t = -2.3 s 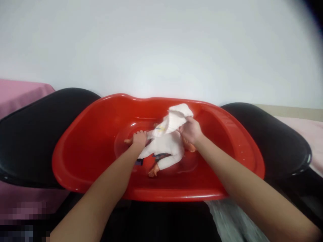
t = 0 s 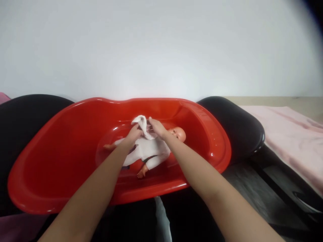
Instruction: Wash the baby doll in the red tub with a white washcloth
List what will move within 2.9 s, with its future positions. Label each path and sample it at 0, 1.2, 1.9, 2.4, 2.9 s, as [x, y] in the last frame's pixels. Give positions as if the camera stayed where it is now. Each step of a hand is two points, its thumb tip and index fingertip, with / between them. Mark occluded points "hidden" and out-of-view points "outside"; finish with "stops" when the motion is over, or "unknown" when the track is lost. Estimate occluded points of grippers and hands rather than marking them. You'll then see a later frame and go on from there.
right hand: [147, 120]/[144, 124] [148, 131]/[148, 127] [149, 131]/[149, 129] stops

